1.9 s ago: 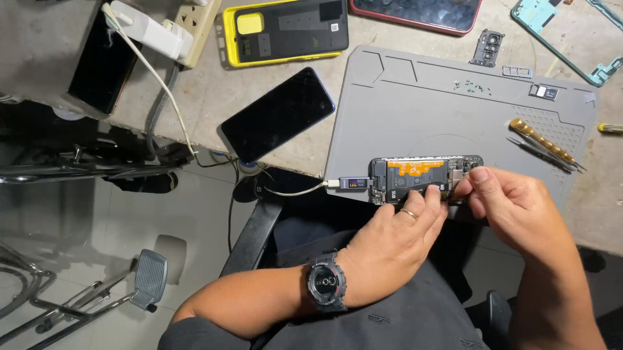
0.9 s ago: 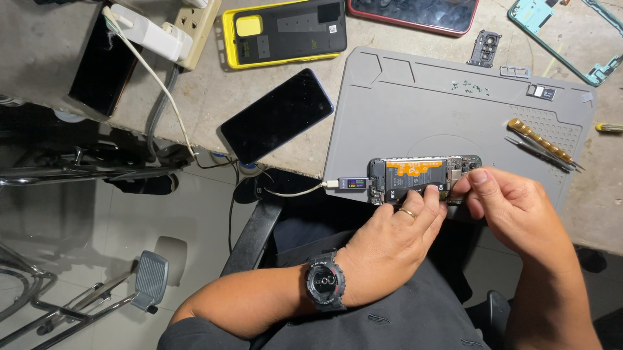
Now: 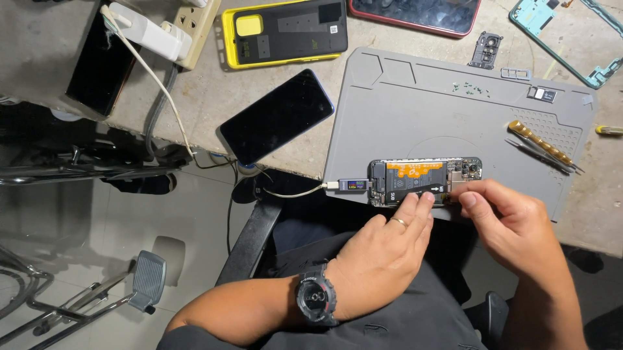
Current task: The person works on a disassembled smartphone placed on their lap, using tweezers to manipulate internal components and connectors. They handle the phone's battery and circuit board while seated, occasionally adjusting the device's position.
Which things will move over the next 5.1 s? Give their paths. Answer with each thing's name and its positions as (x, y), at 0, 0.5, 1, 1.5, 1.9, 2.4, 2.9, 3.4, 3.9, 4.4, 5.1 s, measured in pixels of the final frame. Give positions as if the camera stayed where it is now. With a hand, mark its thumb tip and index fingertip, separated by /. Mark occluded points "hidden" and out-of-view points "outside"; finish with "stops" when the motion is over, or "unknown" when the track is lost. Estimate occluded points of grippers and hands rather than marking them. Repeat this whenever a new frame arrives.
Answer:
left hand: (412, 246)/(431, 215) (404, 264)/(402, 223) (407, 261)/(403, 221) (408, 258)/(402, 222) (408, 258)/(402, 220) (406, 258)/(401, 222) (406, 258)/(402, 223) (406, 259)/(402, 222) (407, 259)/(402, 222) stops
right hand: (466, 196)/(453, 196) (466, 200)/(463, 197) (463, 204)/(464, 202) (462, 203)/(463, 201) (458, 203)/(459, 200) (458, 203)/(457, 200) (457, 203)/(458, 199) (457, 204)/(457, 199) (461, 202)/(462, 196) stops

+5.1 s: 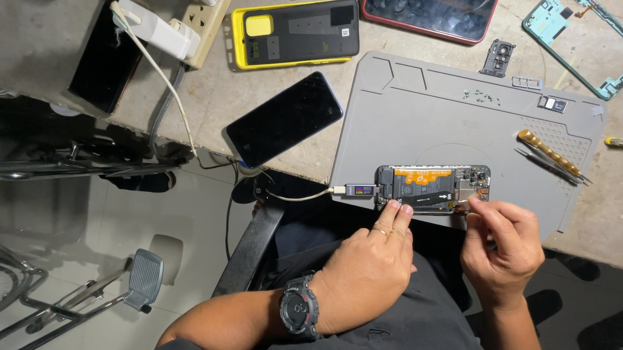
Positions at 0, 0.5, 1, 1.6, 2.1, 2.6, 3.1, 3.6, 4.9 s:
left hand: (414, 262)/(408, 228) (415, 257)/(415, 223) (430, 233)/(459, 207) (432, 227)/(453, 203) (429, 228)/(453, 202) (430, 229)/(452, 203) (428, 228)/(459, 201) (429, 227)/(455, 201) (430, 249)/(443, 223)
right hand: (478, 209)/(474, 201) (484, 209)/(479, 202) (489, 216)/(485, 207) (483, 216)/(474, 207) (482, 219)/(466, 205) (493, 218)/(473, 203) (483, 215)/(467, 204) (486, 218)/(466, 206) (489, 218)/(464, 205)

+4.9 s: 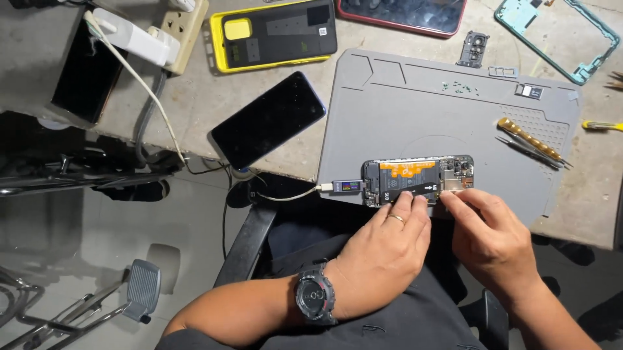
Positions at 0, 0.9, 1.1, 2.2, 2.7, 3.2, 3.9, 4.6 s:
left hand: (416, 241)/(427, 214) (415, 240)/(425, 211) (414, 240)/(425, 211) (425, 265)/(433, 239) (434, 262)/(434, 236) (420, 249)/(425, 218) (417, 248)/(424, 218) (424, 260)/(423, 218)
right hand: (473, 207)/(447, 196) (464, 195)/(459, 190) (462, 194)/(459, 190) (475, 212)/(445, 188) (478, 208)/(443, 187) (477, 207)/(447, 188) stops

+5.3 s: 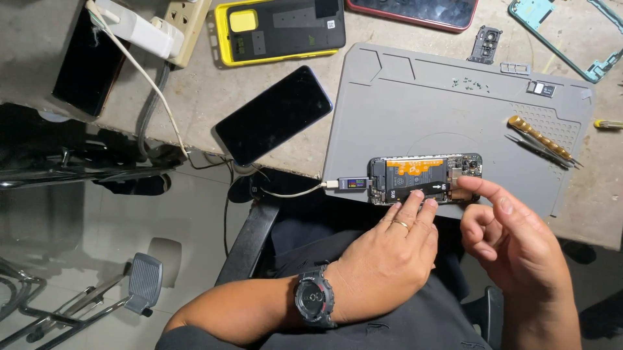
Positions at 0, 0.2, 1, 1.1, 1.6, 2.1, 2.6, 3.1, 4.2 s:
left hand: (429, 248)/(432, 223) (429, 250)/(433, 224) (434, 253)/(433, 225) (433, 252)/(433, 226) (434, 253)/(432, 224) (435, 258)/(433, 225) (439, 258)/(436, 240) (406, 258)/(404, 209) (421, 237)/(441, 205)
right hand: (500, 198)/(461, 182) (500, 199)/(461, 182) (500, 200)/(462, 182) (501, 200)/(461, 182) (500, 200)/(461, 182) (495, 201)/(457, 185) (491, 204)/(459, 186) (463, 210)/(458, 185) (453, 222)/(447, 189)

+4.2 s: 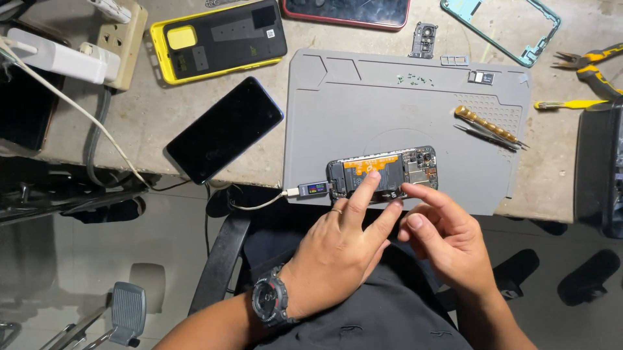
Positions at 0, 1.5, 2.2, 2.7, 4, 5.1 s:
left hand: (384, 236)/(397, 203) (374, 247)/(379, 222) (385, 244)/(387, 194) (383, 245)/(386, 194) (384, 248)/(388, 199) (316, 202)/(309, 173)
right hand: (412, 218)/(404, 186) (352, 261)/(329, 202) (420, 207)/(421, 187) (414, 207)/(413, 188) (433, 193)/(431, 179) (338, 211)/(325, 165)

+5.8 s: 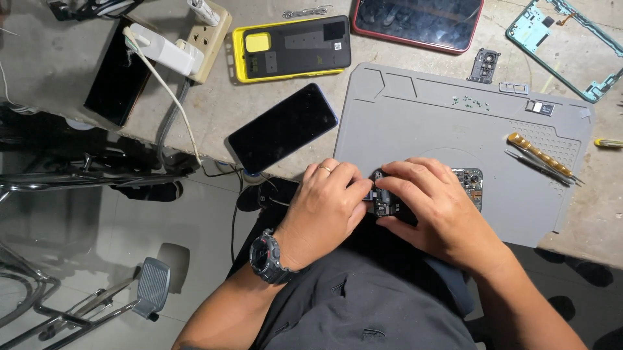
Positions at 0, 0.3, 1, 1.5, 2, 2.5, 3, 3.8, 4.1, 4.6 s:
left hand: (361, 199)/(361, 195) (367, 204)/(361, 194) (367, 214)/(361, 197) (368, 202)/(360, 198) (370, 202)/(361, 197) (369, 202)/(361, 200) (369, 200)/(359, 202) (363, 196)/(369, 184) stops
right hand: (378, 216)/(380, 184) (380, 213)/(383, 195) (381, 213)/(391, 200) (382, 212)/(389, 199) (382, 212)/(387, 198) (381, 212)/(387, 198) (380, 214)/(387, 199) (381, 222)/(383, 195) (385, 223)/(394, 188) (377, 224)/(388, 197)

